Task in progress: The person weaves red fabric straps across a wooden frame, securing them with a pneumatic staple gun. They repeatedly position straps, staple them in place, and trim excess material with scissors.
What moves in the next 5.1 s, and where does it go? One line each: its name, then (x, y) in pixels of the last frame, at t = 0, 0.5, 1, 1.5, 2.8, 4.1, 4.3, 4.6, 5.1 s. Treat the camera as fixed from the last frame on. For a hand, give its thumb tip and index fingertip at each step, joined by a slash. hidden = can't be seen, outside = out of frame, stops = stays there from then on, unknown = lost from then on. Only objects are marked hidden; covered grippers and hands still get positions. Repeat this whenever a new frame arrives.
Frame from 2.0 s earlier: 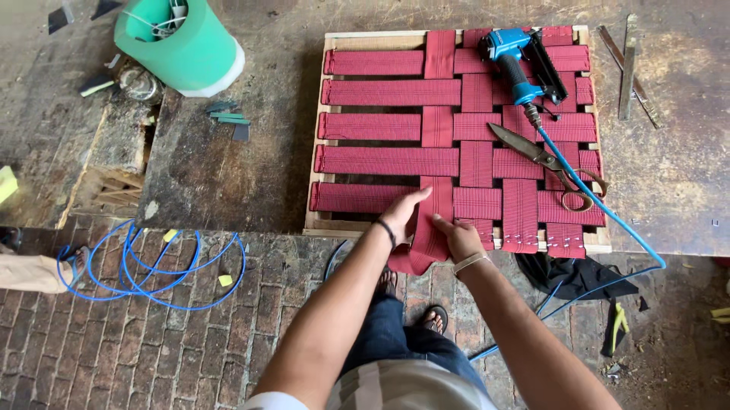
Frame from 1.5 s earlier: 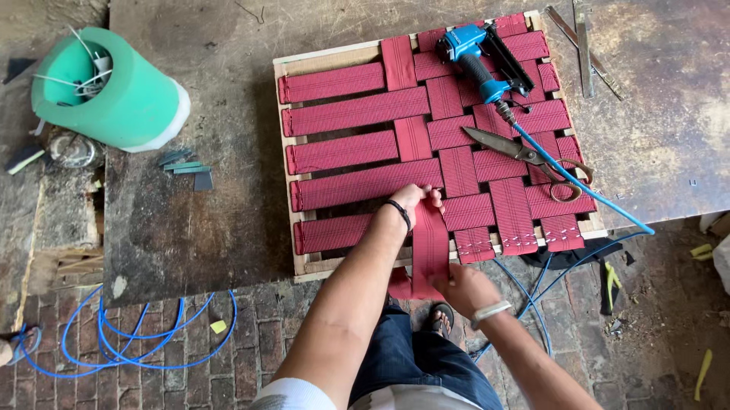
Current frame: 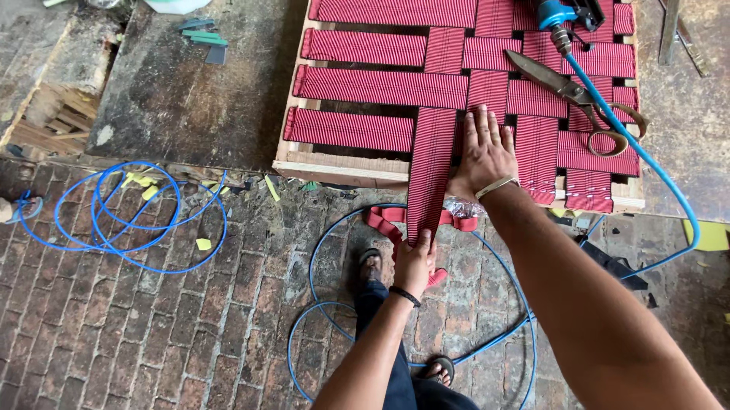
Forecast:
blue pneumatic staple gun: (561, 14) (561, 14) outside (527, 202) (452, 219) (454, 195) (503, 129) (548, 82) (583, 37)
long red webbing strap: (431, 165) (432, 166) (452, 175) (440, 174) (451, 167) stops
left hand: (424, 228)/(428, 247) (426, 210)/(424, 211) (445, 222)/(441, 217) (438, 220)/(434, 220) (441, 217)/(440, 226) (446, 219)/(446, 228) (448, 214)/(448, 231) (447, 220)/(439, 223) (435, 219)/(436, 220)
right hand: (450, 176)/(473, 108) (460, 150)/(485, 100) (550, 7)/outside (505, 225)/(519, 223) (433, 232)/(445, 249) (437, 214)/(449, 222) (489, 164)/(504, 141) (549, 142)/(562, 78) (594, 72)/(569, 33)

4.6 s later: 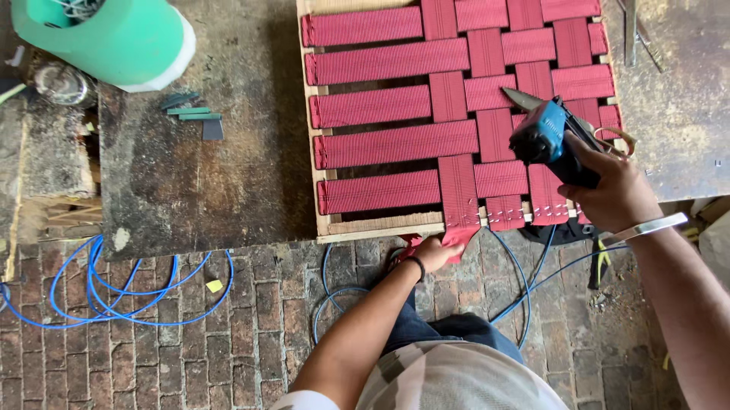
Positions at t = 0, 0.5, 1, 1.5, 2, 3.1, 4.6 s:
blue pneumatic staple gun: (557, 142) (567, 75) (561, 78) (561, 78) (561, 78) (561, 78) (507, 253)
large metal scissors: (570, 116) (570, 116) (544, 137) (559, 196) (515, 227) (481, 232) (510, 116)
long red webbing strap: (457, 194) (465, 206) (452, 212) (456, 210) (458, 207) (454, 196) (447, 190)
left hand: (461, 244)/(451, 244) (458, 255)/(455, 251) (445, 254)/(437, 257) (450, 247)/(440, 251) (454, 247)/(446, 253) (441, 259)/(436, 266) (445, 219)/(433, 218)
right hand: (562, 191)/(566, 133) (576, 100)/(549, 67) (569, 179)/(572, 158) (598, 222)/(590, 222) (541, 239)/(542, 239) (513, 247)/(510, 240) (495, 270)/(504, 268)

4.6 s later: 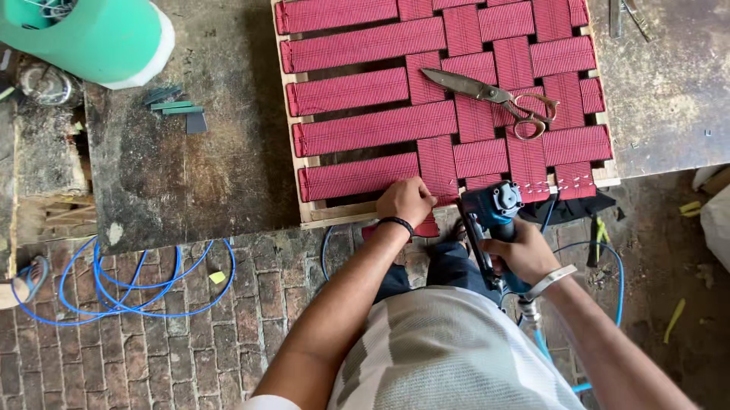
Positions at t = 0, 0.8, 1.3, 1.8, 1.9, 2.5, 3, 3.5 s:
blue pneumatic staple gun: (493, 225) (465, 226) (544, 238) (535, 228) (531, 222) (509, 217) (588, 230) (593, 231)
left hand: (436, 198)/(425, 198) (395, 203)/(392, 202) (474, 214)/(472, 197) (476, 193)/(469, 190) (474, 190)/(470, 189) (442, 193)/(441, 189) (504, 206)/(505, 201) (527, 186)/(518, 179)
right hand: (484, 244)/(492, 242) (457, 241)/(460, 237) (520, 248)/(527, 256) (513, 240)/(524, 246) (511, 235)/(518, 237) (494, 230)/(504, 234) (557, 241)/(565, 247) (559, 244)/(572, 251)

